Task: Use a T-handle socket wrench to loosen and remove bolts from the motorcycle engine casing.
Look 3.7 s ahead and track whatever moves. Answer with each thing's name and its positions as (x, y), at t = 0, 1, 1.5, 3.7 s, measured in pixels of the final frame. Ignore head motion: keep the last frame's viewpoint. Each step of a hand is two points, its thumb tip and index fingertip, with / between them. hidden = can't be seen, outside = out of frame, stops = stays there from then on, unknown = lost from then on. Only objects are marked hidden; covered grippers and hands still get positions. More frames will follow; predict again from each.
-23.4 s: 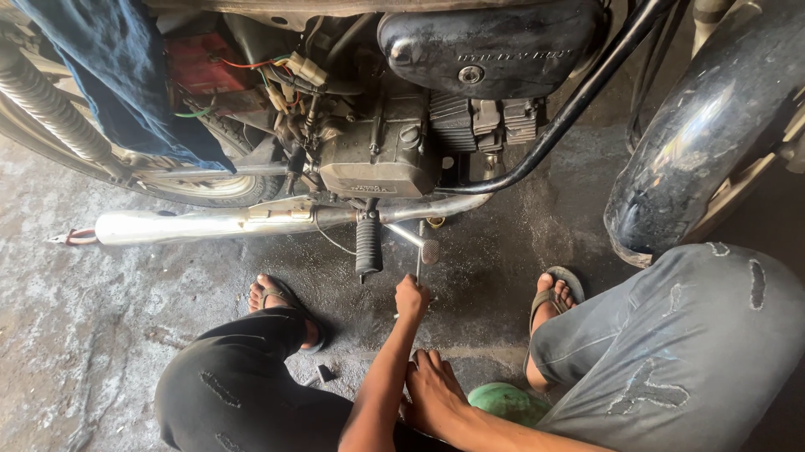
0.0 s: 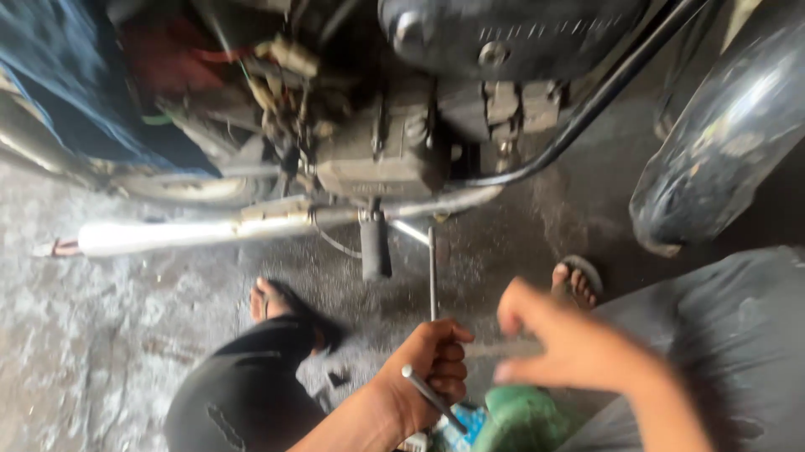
metal T-handle socket wrench: (434, 308) (426, 290) (423, 285) (400, 261)
left hand: (459, 326)/(453, 339) (430, 310)/(438, 332) (432, 320)/(442, 328) (423, 308)/(414, 315)
right hand: (494, 391)/(505, 344) (449, 393)/(462, 376) (455, 380)/(473, 379) (439, 351)/(440, 331)

